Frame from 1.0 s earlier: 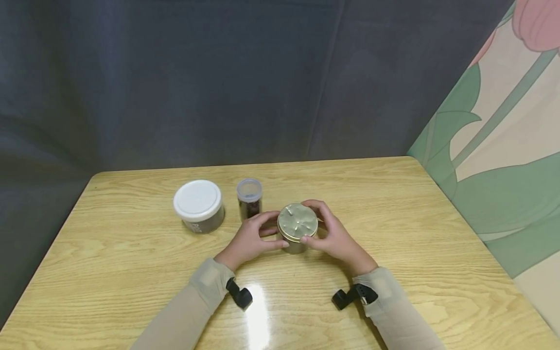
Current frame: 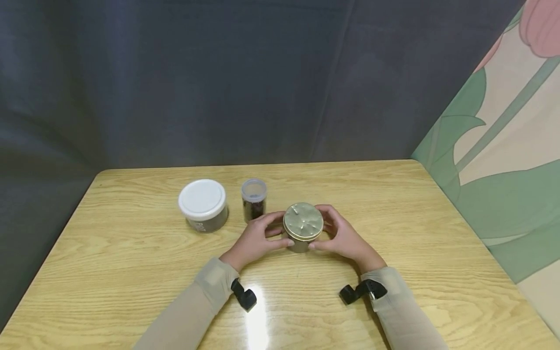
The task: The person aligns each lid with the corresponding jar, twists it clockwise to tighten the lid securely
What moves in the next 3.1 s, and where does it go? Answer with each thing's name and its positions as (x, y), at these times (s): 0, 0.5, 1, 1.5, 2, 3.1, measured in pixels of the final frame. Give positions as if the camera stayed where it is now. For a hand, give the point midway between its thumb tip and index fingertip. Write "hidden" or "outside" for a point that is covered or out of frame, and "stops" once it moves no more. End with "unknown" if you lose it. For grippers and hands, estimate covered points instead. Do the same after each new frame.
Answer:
glass jar with gold metal lid: (302, 227) (301, 220) (300, 211) (300, 206) stops
left hand: (297, 227) (298, 219) (294, 212) (294, 208) (294, 207) (290, 233)
right hand: (316, 227) (315, 221) (316, 213) (316, 208) stops

